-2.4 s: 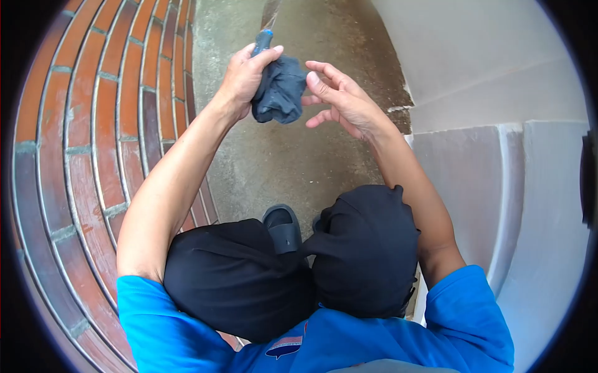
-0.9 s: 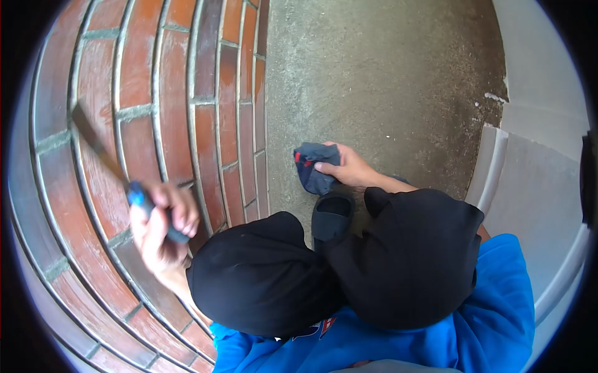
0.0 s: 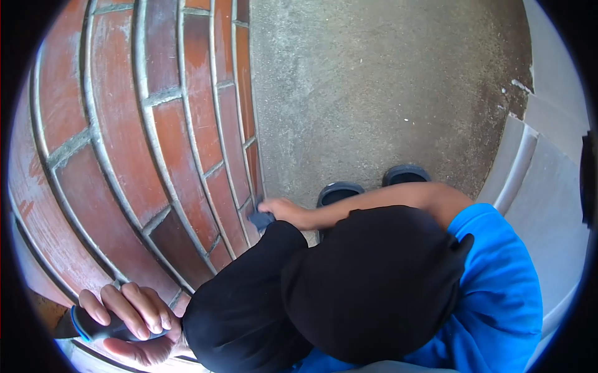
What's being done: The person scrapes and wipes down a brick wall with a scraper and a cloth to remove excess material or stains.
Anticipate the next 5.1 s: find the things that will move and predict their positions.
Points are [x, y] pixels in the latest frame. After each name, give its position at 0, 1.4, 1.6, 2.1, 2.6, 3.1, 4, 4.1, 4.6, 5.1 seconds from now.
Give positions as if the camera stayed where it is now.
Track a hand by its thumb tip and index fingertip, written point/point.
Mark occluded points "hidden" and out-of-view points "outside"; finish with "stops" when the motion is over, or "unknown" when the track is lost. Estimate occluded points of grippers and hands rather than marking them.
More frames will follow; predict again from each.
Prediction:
metal scraper with blue and black handle: [79, 324] [94, 353] [95, 349] [99, 354] [94, 346] [96, 341] [116, 368] [111, 364] [108, 355] [105, 353]
dark gray cloth with red marks: [261, 219] [256, 180] [255, 55] [229, 118] [230, 150] outside [179, 82] outside outside [150, 98]
left hand: [108, 344]/[104, 315] [129, 367]/[117, 338] [131, 363]/[117, 335] [136, 362]/[123, 336] [130, 361]/[116, 327] [128, 351]/[117, 324] outside/[132, 344] outside/[129, 344] [146, 370]/[125, 335] [147, 371]/[124, 334]
right hand: [261, 214]/[259, 205] [253, 171]/[252, 152] [245, 66]/[248, 51] [236, 129]/[227, 115] [239, 152]/[227, 142] outside [185, 103]/[187, 95] [177, 6]/outside [163, 15]/outside [159, 110]/[156, 96]

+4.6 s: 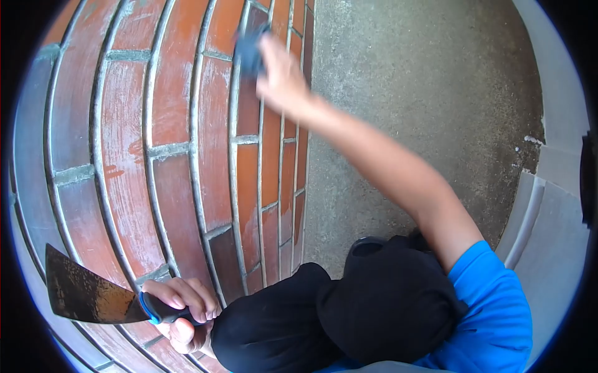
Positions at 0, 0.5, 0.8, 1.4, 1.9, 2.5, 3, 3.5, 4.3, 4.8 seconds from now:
metal scraper with blue and black handle: [147, 308] [148, 304] [143, 310] [133, 310] [124, 340] [134, 344] [142, 350] [142, 355] [139, 342] [140, 344]
dark gray cloth with red marks: [250, 51] [242, 139] [186, 186] [194, 202] [147, 237] [138, 253] [126, 273] [61, 244] hidden hidden
left hand: [184, 327]/[172, 299] [188, 325]/[175, 296] [180, 331]/[169, 302] [144, 332]/[159, 308] [138, 357]/[145, 328] [147, 358]/[149, 329] [156, 361]/[153, 334] [158, 359]/[142, 335] [151, 346]/[125, 324] [153, 349]/[125, 328]
right hand: [253, 75]/[253, 62] [246, 149]/[248, 139] [205, 182]/[201, 179] [191, 180]/[190, 181] [150, 216]/[145, 214] [141, 237]/[138, 238] [131, 274]/[131, 274] [67, 222]/[53, 230] unknown

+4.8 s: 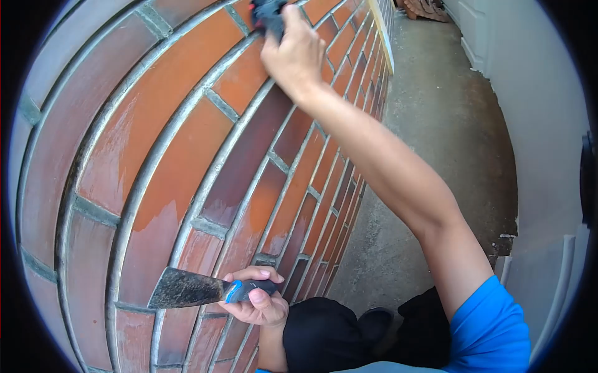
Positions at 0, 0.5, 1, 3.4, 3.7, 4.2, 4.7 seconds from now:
metal scraper with blue and black handle: [230, 291] [243, 293] [248, 289] [258, 190] [257, 195] [254, 191] [276, 209]
dark gray cloth with red marks: [268, 16] [322, 101] [378, 163] [408, 151] [400, 151] [384, 150] [372, 154]
left hand: [255, 295]/[217, 273] [267, 292]/[226, 277] [269, 285]/[248, 276] [268, 209]/[266, 180] [270, 210]/[261, 179] [265, 192]/[242, 173] [281, 181]/[263, 173]
right hand: [274, 40]/[280, 28] [319, 120]/[324, 107] [388, 169]/[382, 161] [406, 132]/[404, 135] [396, 146]/[396, 143] [385, 149]/[386, 143] [371, 150]/[373, 143]

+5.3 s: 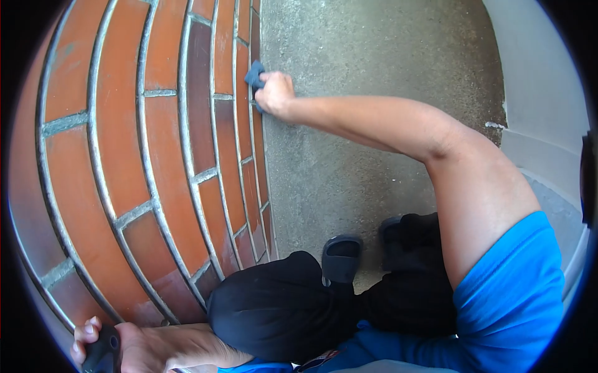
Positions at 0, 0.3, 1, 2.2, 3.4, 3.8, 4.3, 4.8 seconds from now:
dark gray cloth with red marks: [256, 82] [264, 154] [301, 144] [322, 102] [370, 79] [359, 86] [353, 82] [336, 85]
right hand: [262, 90]/[258, 85] [267, 160]/[262, 156] [293, 158]/[288, 152] [288, 97]/[301, 108] [364, 87]/[363, 85] [358, 95]/[351, 91] [352, 94]/[351, 89] [324, 101]/[330, 95]

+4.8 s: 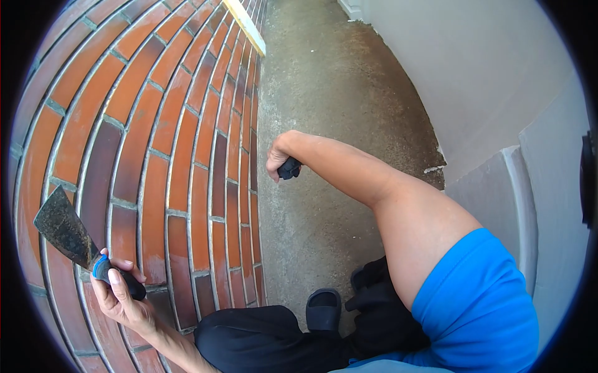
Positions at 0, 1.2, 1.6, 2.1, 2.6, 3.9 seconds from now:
metal scraper with blue and black handle: [99, 266] [97, 275] stops
dark gray cloth with red marks: [289, 168] [285, 173] [285, 178] [287, 177] stops
left hand: [110, 271]/[104, 249] [107, 273]/[110, 261] stops
right hand: [282, 176]/[287, 175] [278, 180]/[283, 179] [282, 186]/[276, 185] [286, 185]/[292, 182] stops

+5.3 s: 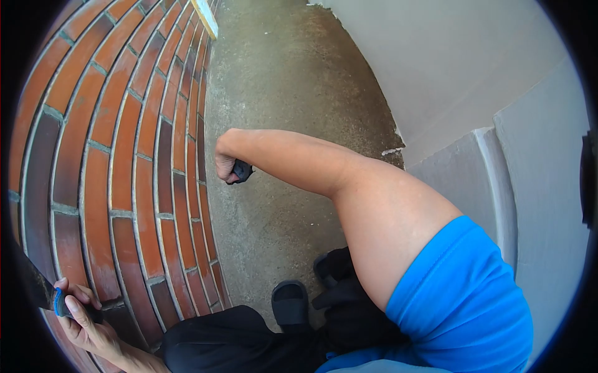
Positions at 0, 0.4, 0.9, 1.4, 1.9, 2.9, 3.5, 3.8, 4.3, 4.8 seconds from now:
metal scraper with blue and black handle: [59, 302] [61, 302] [67, 279] [57, 263] [61, 259] [68, 300] [77, 301] [76, 303] [77, 314] [73, 323]
dark gray cloth with red marks: [240, 172] [242, 173] [238, 176] [230, 202] [190, 180] [221, 286] [228, 299] [224, 284] [224, 293] [208, 279]
left hand: [68, 298]/[64, 277] [71, 299]/[65, 278] [76, 287]/[72, 269] [72, 284]/[56, 253] [76, 283]/[72, 261] [57, 296]/[60, 274] [67, 296]/[74, 278] [64, 296]/[75, 281] [62, 303]/[68, 287] [65, 320]/[67, 304]
right hand: [241, 176]/[244, 175] [244, 180]/[243, 178] [239, 189]/[232, 188] [224, 209]/[214, 206] [185, 181]/[182, 179] [227, 294]/[226, 284] [231, 302]/[230, 296] [227, 281]/[225, 277] [227, 287]/[225, 284] [217, 279]/[211, 273]

